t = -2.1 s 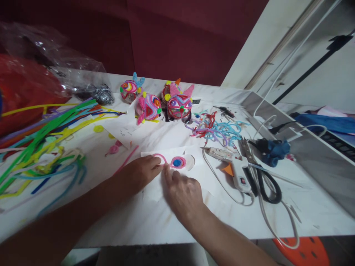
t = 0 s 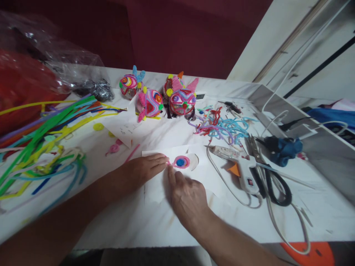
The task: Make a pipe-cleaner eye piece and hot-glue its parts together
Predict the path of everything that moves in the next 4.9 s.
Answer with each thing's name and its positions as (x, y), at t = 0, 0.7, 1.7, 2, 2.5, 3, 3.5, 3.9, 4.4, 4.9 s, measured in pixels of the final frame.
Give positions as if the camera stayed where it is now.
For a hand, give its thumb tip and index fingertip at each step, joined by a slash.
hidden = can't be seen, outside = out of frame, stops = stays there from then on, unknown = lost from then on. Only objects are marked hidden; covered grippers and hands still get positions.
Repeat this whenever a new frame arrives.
white hot glue gun with orange trigger: (241, 163) (241, 163) (241, 163) (241, 162) (256, 162) (249, 176) (218, 175) (210, 173) (208, 172) (206, 172)
right hand: (179, 184)/(169, 164) (179, 182)/(170, 167) (259, 180)/(257, 172) (246, 172)/(251, 165) (261, 171)/(270, 169) (245, 209)/(237, 187) (213, 200)/(215, 192) (207, 194)/(213, 194) (205, 192)/(213, 193) (203, 190)/(209, 192)

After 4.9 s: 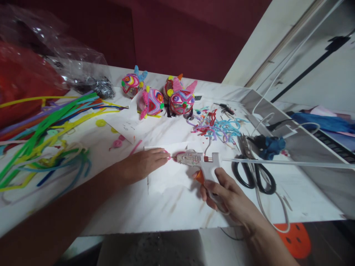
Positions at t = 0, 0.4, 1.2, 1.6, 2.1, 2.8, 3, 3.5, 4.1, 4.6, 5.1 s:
white hot glue gun with orange trigger: (205, 163) (204, 163) (204, 163) (205, 164) (204, 164) (204, 165) (205, 166) (206, 168) (207, 164) (204, 160) (212, 161)
right hand: (202, 179)/(207, 181) (200, 178)/(208, 181) (200, 180)/(209, 182) (201, 181)/(210, 184) (202, 182)/(213, 184) (200, 182)/(211, 185) (202, 182)/(214, 186) (202, 184)/(214, 188) (203, 180)/(217, 185) (201, 175)/(214, 177) (208, 181)/(222, 183)

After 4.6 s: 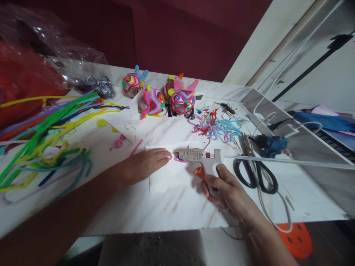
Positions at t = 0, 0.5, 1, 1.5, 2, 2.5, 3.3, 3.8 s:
white hot glue gun with orange trigger: (206, 160) (214, 161) (220, 160) (204, 153) (201, 149) (200, 148) (202, 149) (204, 152)
right hand: (203, 175)/(216, 177) (211, 180)/(224, 182) (218, 177)/(228, 179) (203, 167)/(211, 167) (200, 161)/(205, 162) (202, 160)/(210, 159) (204, 162)/(211, 160) (205, 165)/(214, 165)

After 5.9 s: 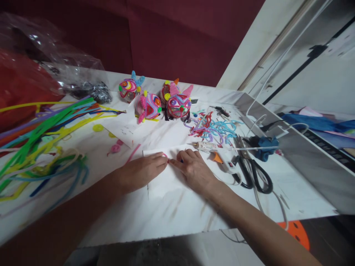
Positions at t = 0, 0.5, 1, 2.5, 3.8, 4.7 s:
right hand: (179, 165)/(168, 161) (176, 164)/(170, 163) (175, 165)/(171, 165) (174, 165)/(173, 169) (175, 167)/(171, 165) (179, 164)/(174, 166)

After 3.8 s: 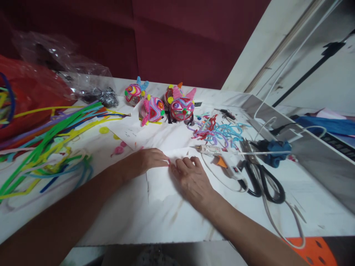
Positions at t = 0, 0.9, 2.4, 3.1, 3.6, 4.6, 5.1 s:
white hot glue gun with orange trigger: (226, 157) (226, 157) (226, 157) (227, 157) (230, 156) (235, 156) (218, 141)
right hand: (176, 170)/(173, 168) (180, 167)/(176, 169) (200, 158)/(201, 164) (224, 166)/(230, 169) (224, 160)/(232, 166) (224, 174)/(225, 166) (210, 159)/(211, 161)

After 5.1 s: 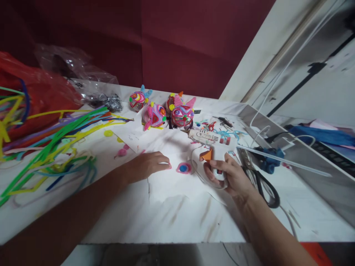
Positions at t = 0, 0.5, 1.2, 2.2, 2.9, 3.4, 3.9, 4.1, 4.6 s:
white hot glue gun with orange trigger: (215, 145) (215, 151) (219, 150) (218, 149) (212, 153) (208, 155) (209, 154) (213, 153) (219, 151)
right hand: (208, 161)/(210, 164) (208, 171)/(215, 178) (206, 166)/(216, 173) (206, 164)/(206, 170) (199, 172)/(205, 180) (197, 174)/(208, 180) (195, 173)/(206, 180) (198, 173)/(208, 181) (202, 169)/(207, 179)

